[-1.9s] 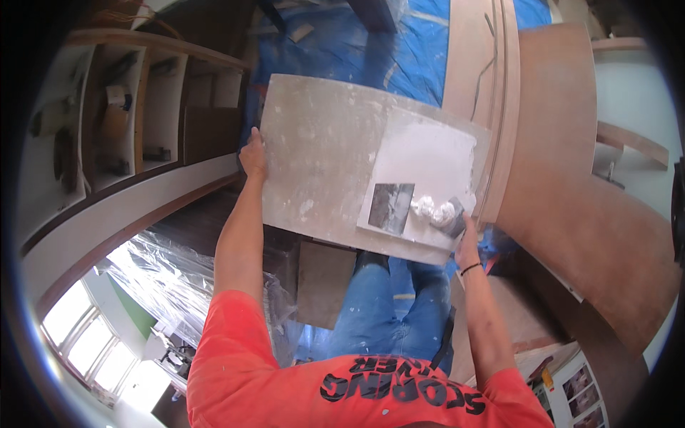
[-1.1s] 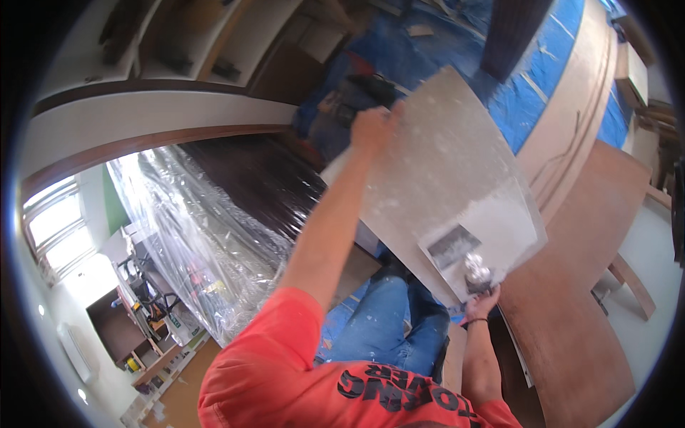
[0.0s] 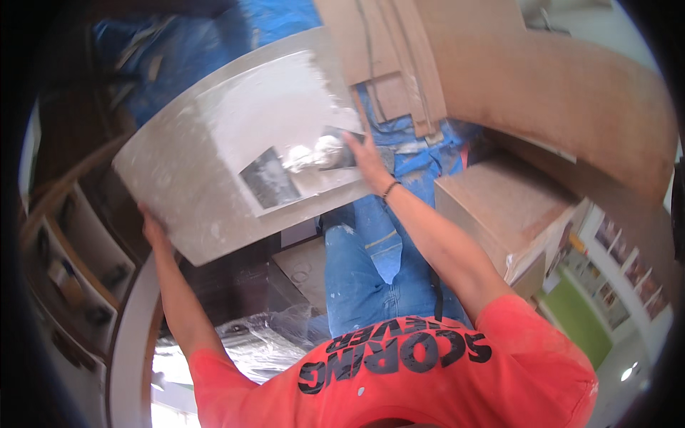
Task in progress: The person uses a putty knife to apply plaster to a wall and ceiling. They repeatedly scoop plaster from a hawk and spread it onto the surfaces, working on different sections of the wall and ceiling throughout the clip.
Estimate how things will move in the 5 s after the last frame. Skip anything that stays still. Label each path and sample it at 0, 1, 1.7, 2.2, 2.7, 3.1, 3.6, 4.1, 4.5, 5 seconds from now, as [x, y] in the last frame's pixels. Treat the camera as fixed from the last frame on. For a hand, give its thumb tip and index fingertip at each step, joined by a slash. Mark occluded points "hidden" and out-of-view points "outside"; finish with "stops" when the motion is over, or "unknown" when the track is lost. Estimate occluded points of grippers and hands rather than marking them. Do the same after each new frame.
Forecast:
large grey plaster-spattered board: [244, 148] [260, 156] [271, 154] stops
small white plaster mixing board: [284, 131] [304, 128] [306, 121] [189, 173] [187, 177] [208, 178] stops
wide metal scraper blade: [270, 179] [301, 164] [296, 165] [198, 198] [202, 194] [206, 231] [271, 373] hidden hidden hidden
smaller black-handled putty scraper: [340, 148] [369, 130] [366, 126] [245, 148] [250, 147] [233, 159] hidden hidden hidden hidden
left hand: [141, 202]/[151, 208] [166, 196]/[175, 196] [288, 178]/[264, 188] [203, 205]/[169, 200] [205, 206]/[167, 183] [198, 241]/[192, 235] [264, 405]/[236, 377] unknown
right hand: [347, 133]/[352, 132] [381, 120]/[380, 116] [367, 129]/[384, 126] [256, 156]/[264, 123] [258, 152]/[263, 129] [253, 153]/[245, 151] unknown

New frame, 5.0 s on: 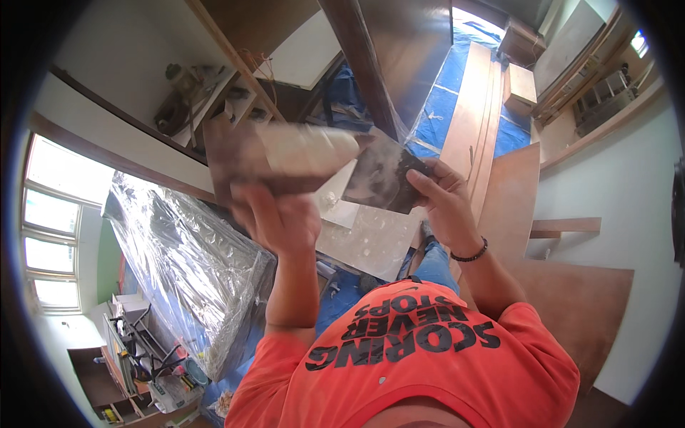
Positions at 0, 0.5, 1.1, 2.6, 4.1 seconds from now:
wide metal scraper blade: [276, 158] [418, 209] [383, 204] [418, 82] hidden
smaller black-handled putty scraper: [385, 173] [415, 173] [421, 165] [451, 98] hidden
left hand: [287, 186]/[270, 166] [411, 238]/[432, 231] [373, 193]/[372, 181] [399, 267]/[399, 274] unknown
right hand: [413, 173]/[409, 166] [434, 164]/[405, 167] [447, 157]/[432, 159] [450, 91]/[436, 88] [242, 22]/[239, 29]

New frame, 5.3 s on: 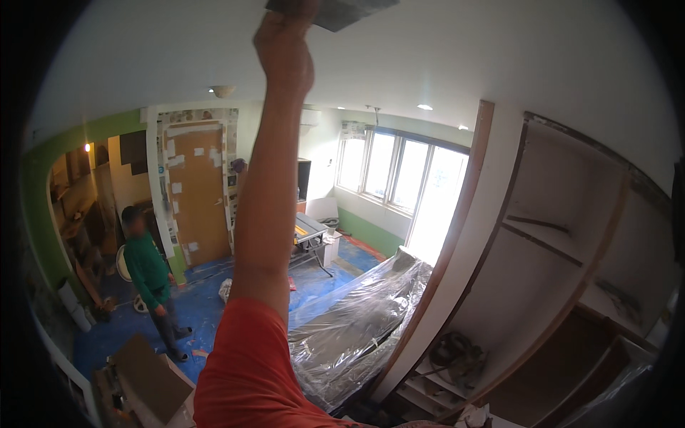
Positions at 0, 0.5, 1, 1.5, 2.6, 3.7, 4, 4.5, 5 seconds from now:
wide metal scraper blade: [334, 9] [421, 7] [425, 9] [362, 20] [387, 5] [448, 95] [463, 125] [382, 413] [396, 334]
smaller black-handled putty scraper: hidden hidden hidden hidden hidden outside outside outside [462, 425]
left hand: [314, 4]/outside [401, 14]/[392, 2] [406, 16]/[397, 2] [353, 26]/[342, 18] [397, 14]/outside outside [467, 148]/[471, 114] [385, 398]/[383, 404] [395, 330]/[388, 325]
right hand: [486, 420]/[480, 427] [492, 426]/[485, 424] outside outside unknown

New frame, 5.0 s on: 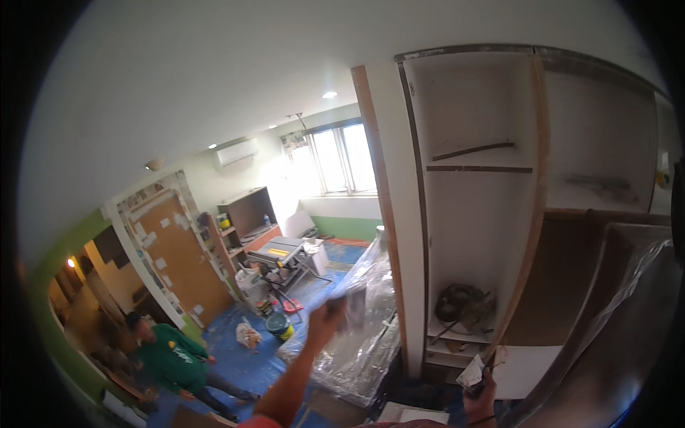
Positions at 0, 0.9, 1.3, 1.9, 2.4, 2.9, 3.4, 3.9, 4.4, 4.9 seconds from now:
wide metal scraper blade: [349, 310] hidden hidden [329, 19] [314, 50] [300, 85] [288, 122] [204, 108] hidden hidden
smaller black-handled putty scraper: [473, 376] [467, 371] [478, 375] [484, 378] [483, 381] [484, 379] [482, 362] [479, 360] [484, 363] [477, 360]
left hand: [345, 307]/[340, 305] [329, 14]/[322, 8] [333, 11]/[323, 8] [325, 22]/[315, 11] [333, 10]/[324, 6] [342, 26]/[353, 20] [292, 123]/[291, 118] [206, 106]/[204, 105] [179, 87]/[173, 81] [177, 80]/[176, 82]
right hand: [489, 368]/[481, 364] [482, 367]/[474, 365] [491, 372]/[484, 370] [498, 373]/[491, 373] [495, 377]/[488, 375] [481, 383]/[489, 377] [489, 362]/[485, 361] [489, 357]/[485, 355] [495, 368]/[490, 369] [470, 370]/[484, 358]

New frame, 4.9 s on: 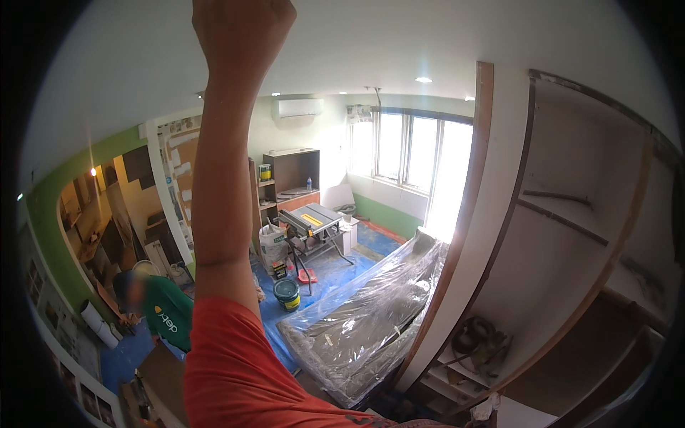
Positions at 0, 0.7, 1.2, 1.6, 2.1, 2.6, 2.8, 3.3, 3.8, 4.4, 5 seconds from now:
wide metal scraper blade: hidden hidden [345, 7] [356, 8] outside outside outside outside [336, 5] [350, 4] hidden
smaller black-handled putty scraper: [485, 410] [484, 405] [492, 412] outside outside outside outside outside outside outside outside
left hand: outside outside [330, 7]/[315, 2] outside [403, 9]/outside outside outside outside [318, 1]/outside outside outside
right hand: [475, 417]/[491, 409] [476, 411]/[492, 400] [500, 415]/[499, 412] outside outside outside outside outside outside outside outside

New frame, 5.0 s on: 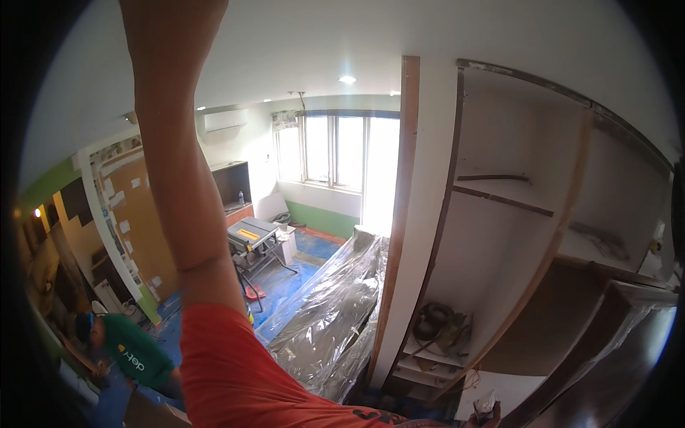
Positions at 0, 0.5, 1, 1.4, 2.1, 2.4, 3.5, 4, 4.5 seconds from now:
wide metal scraper blade: hidden hidden [311, 192] [519, 415] hidden hidden hidden hidden hidden
smaller black-handled putty scraper: [485, 407] [508, 380] [531, 402] outside hidden hidden hidden hidden hidden
right hand: [499, 402]/[492, 405] [520, 384]/[525, 376] [554, 399]/[549, 393] outside unknown

